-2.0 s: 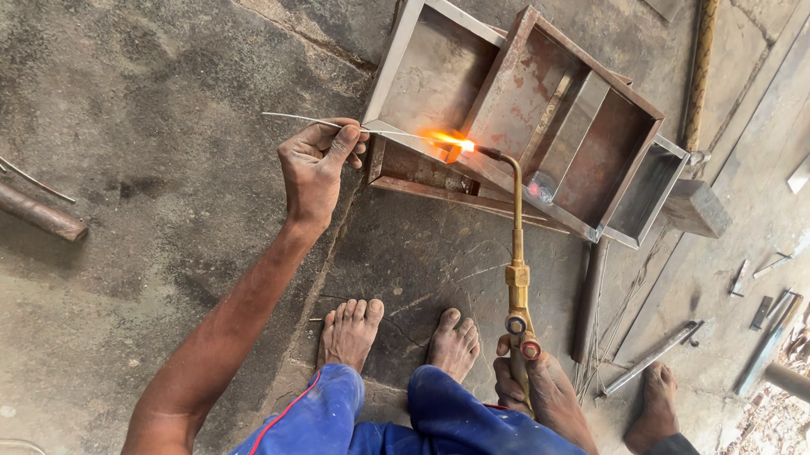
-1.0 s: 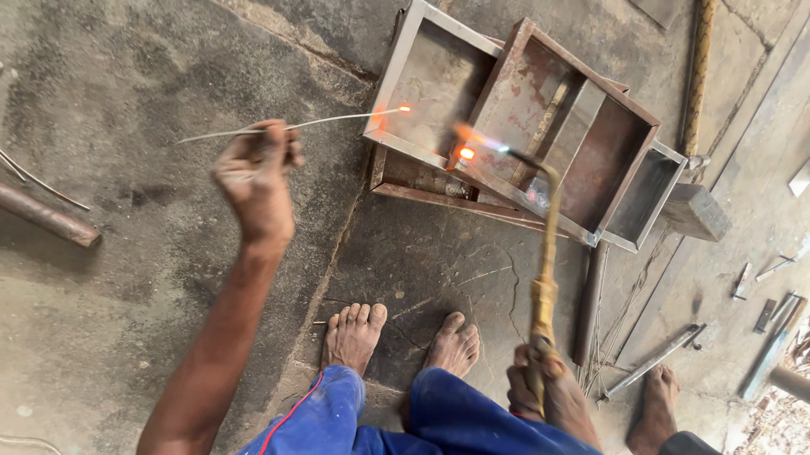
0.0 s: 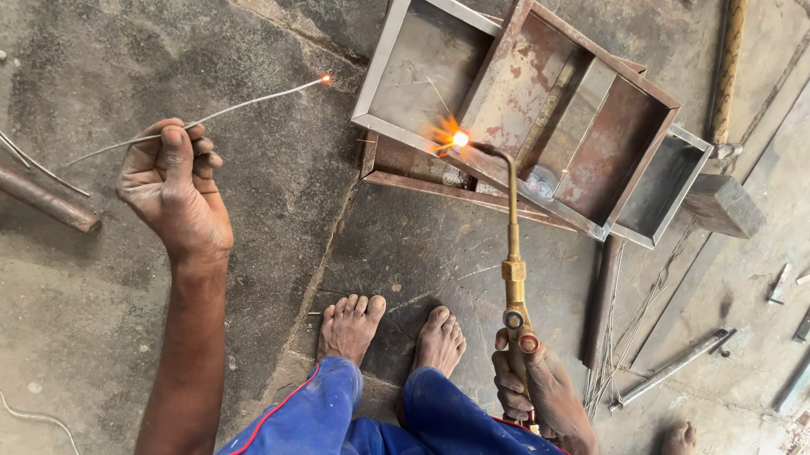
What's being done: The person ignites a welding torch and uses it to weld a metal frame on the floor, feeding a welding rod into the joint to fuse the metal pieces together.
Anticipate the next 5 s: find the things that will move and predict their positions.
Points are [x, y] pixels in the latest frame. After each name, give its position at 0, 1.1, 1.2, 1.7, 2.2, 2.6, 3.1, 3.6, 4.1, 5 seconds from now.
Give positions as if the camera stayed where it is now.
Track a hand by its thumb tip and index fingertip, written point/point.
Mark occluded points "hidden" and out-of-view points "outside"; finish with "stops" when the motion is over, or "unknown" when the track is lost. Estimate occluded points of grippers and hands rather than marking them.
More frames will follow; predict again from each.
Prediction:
brass gas welding torch: [513, 269] [514, 267] [513, 267] [512, 266] [523, 263] [563, 298] [534, 274] [540, 273] [537, 277] [539, 321]
thin metal welding rod: [196, 123] [186, 125] [186, 125] [195, 130] [196, 142] [119, 70] [98, 135] [108, 139] [115, 144] [344, 191]
left hand: [177, 131]/[180, 128] [169, 133]/[171, 130] [170, 132]/[171, 130] [180, 137]/[181, 131] [183, 144]/[186, 141] [94, 75]/[101, 83] [47, 163]/[59, 167] [74, 165]/[77, 168] [73, 165]/[75, 165] [334, 211]/[344, 201]
right hand: [532, 336]/[499, 348] [532, 335]/[499, 345] [532, 333]/[498, 345] [531, 332]/[497, 344] [539, 335]/[505, 343] [568, 385]/[545, 361] [548, 373]/[538, 354] [547, 373]/[536, 363] [554, 377]/[534, 373] [538, 393]/[507, 391]

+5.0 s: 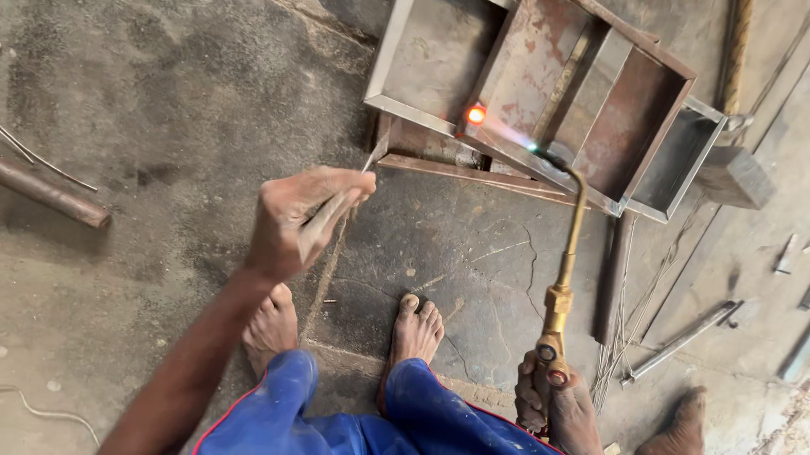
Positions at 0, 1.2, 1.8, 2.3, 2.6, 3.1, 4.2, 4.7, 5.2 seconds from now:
brass gas welding torch: [558, 300] [528, 289] [513, 287] [514, 292] [510, 290] [505, 285] [521, 311] [522, 310] [514, 305]
thin metal welding rod: [362, 172] [432, 191] [425, 194] [424, 195] [422, 193] [424, 194] [367, 189] [380, 196] [435, 229]
left hand: [352, 193]/[362, 182] [407, 221]/[417, 199] [402, 221]/[411, 198] [399, 224]/[409, 201] [397, 223]/[408, 200] [400, 228]/[410, 204] [339, 218]/[361, 211] [365, 229]/[379, 217] [420, 258]/[439, 245]
right hand: [561, 370]/[527, 370] [527, 353]/[498, 361] [521, 352]/[485, 357] [497, 292]/[489, 292] [517, 288]/[493, 286] [507, 294]/[484, 297] [516, 290]/[498, 300] [501, 306]/[491, 308] [528, 370]/[489, 370]

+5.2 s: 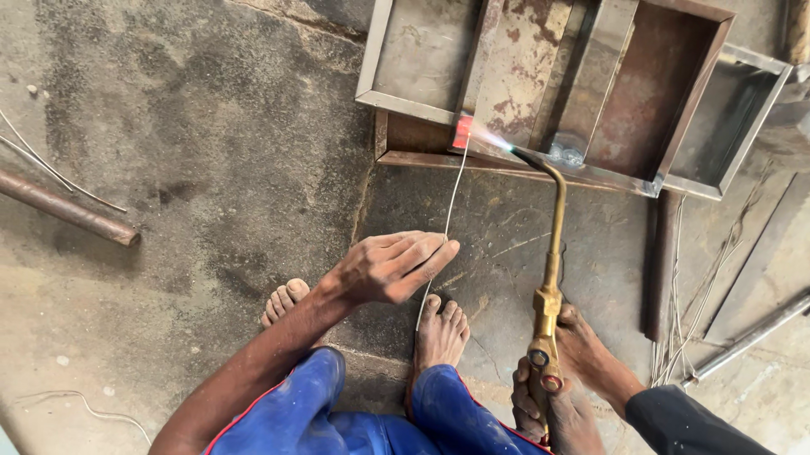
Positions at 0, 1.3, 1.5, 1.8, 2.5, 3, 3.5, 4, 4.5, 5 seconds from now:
brass gas welding torch: [547, 302] [526, 280] [529, 278] [542, 288] [538, 291] [535, 292] [536, 292] [541, 287] [546, 282] [594, 305]
thin metal welding rod: [447, 225] [451, 235] [450, 237] [451, 236] [450, 239] [445, 238] [441, 237] [432, 236] [413, 252] [345, 213]
left hand: [433, 257]/[452, 242] [438, 265]/[455, 248] [439, 266]/[456, 248] [438, 266]/[456, 249] [439, 265]/[456, 249] [431, 265]/[448, 248] [427, 264]/[445, 248] [421, 264]/[435, 251] [408, 277]/[418, 265] [356, 240]/[354, 228]
right hand: [564, 374]/[522, 373] [550, 350]/[518, 372] [557, 351]/[519, 367] [557, 363]/[530, 381] [573, 365]/[538, 386] [571, 350]/[533, 378] [573, 335]/[536, 376] [565, 343]/[533, 378] [572, 350]/[545, 320] [588, 374]/[575, 363]

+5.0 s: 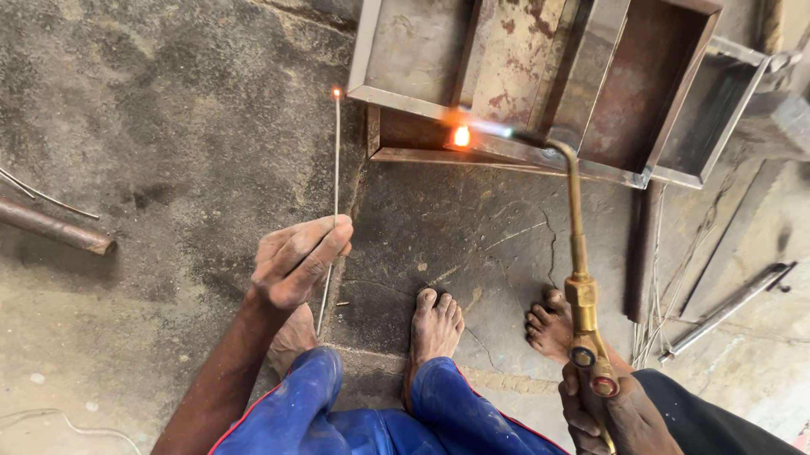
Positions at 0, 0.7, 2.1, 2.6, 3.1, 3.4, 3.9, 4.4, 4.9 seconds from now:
brass gas welding torch: [581, 291] [566, 266] [602, 290] [553, 292] [518, 285] [547, 292] [563, 259] [520, 270] [500, 261]
thin metal welding rod: [337, 212] [283, 210] [301, 197] [334, 183] [378, 197] [385, 208] [403, 185] stops
left hand: [349, 239]/[348, 228] [307, 236]/[296, 227] [302, 221]/[312, 202] [324, 199]/[328, 181] [378, 204]/[378, 192] [386, 216]/[387, 207] [410, 191]/[411, 170] [405, 200]/[404, 181] [404, 203]/[404, 181]
right hand: [578, 357]/[563, 346] [603, 341]/[592, 394] [623, 383]/[594, 384] [566, 355]/[529, 347] [537, 294]/[499, 300] [538, 285]/[517, 299] [607, 351]/[533, 339] [543, 290]/[516, 318] [524, 335]/[524, 323]

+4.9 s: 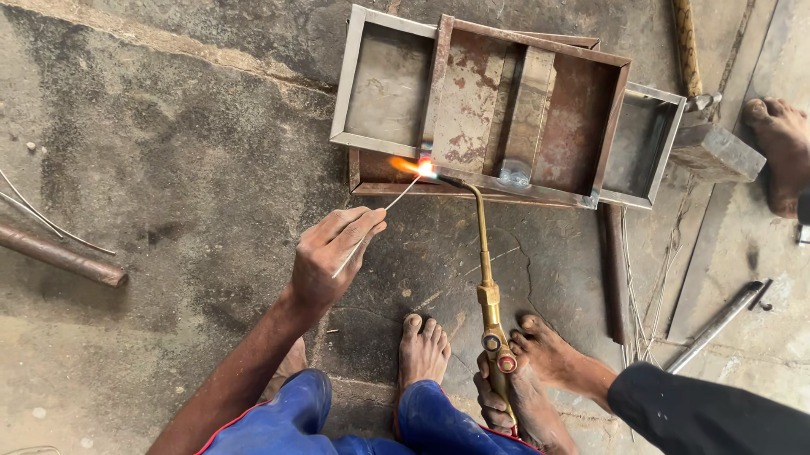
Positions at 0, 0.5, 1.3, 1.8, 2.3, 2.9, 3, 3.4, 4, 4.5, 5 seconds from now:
brass gas welding torch: [489, 294] [482, 291] [481, 289] [492, 291] [494, 295] [493, 298] [497, 298] [504, 302] [496, 294] [497, 297] [543, 318]
thin metal welding rod: [377, 219] [380, 221] [387, 238] [391, 241] [394, 243] [395, 249] [389, 248] [375, 241] [383, 233] [386, 235] [329, 234]
left hand: [382, 231]/[380, 211] [383, 235]/[385, 213] [388, 246]/[392, 225] [385, 258]/[397, 233] [401, 259]/[401, 240] [393, 263]/[395, 249] [393, 261]/[389, 250] [376, 250]/[375, 239] [389, 243]/[383, 229] [396, 244]/[390, 230] [331, 242]/[337, 234]
right hand: [517, 368]/[516, 356] [510, 371]/[513, 356] [512, 369]/[512, 354] [503, 360]/[496, 358] [519, 329]/[499, 358] [513, 327]/[491, 352] [513, 333]/[490, 362] [519, 331]/[500, 358] [525, 340]/[498, 365] [515, 318]/[494, 350] [530, 347]/[509, 373]

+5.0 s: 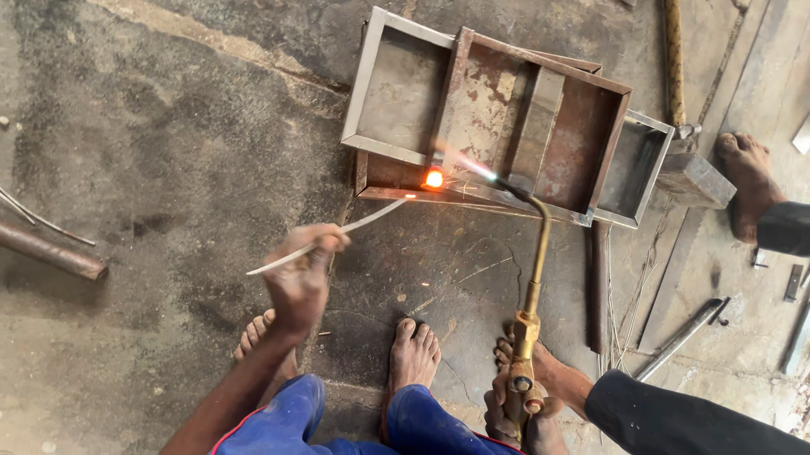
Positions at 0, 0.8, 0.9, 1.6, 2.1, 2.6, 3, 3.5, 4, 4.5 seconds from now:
brass gas welding torch: [526, 325] [505, 298] [504, 299] [511, 292] [514, 290] [512, 288] [521, 290] [508, 242] [513, 264] [493, 315]
thin metal welding rod: [332, 235] [263, 228] [254, 228] [230, 225] [240, 216] [247, 231] [255, 233] [310, 259] [326, 236] [343, 239]
left hand: [333, 243]/[340, 235] [274, 237]/[271, 217] [265, 236]/[262, 216] [241, 230]/[238, 211] [249, 227]/[244, 208] [261, 237]/[255, 214] [272, 239]/[271, 220] [347, 257]/[363, 247] [334, 251]/[345, 230] [353, 249]/[354, 234]
right hand: [514, 352]/[492, 376] [528, 365]/[504, 382] [528, 365]/[504, 384] [530, 362]/[512, 388] [534, 360]/[516, 387] [530, 357]/[515, 385] [539, 361]/[519, 387] [545, 325]/[484, 329] [511, 332]/[488, 341] [517, 375]/[478, 380]

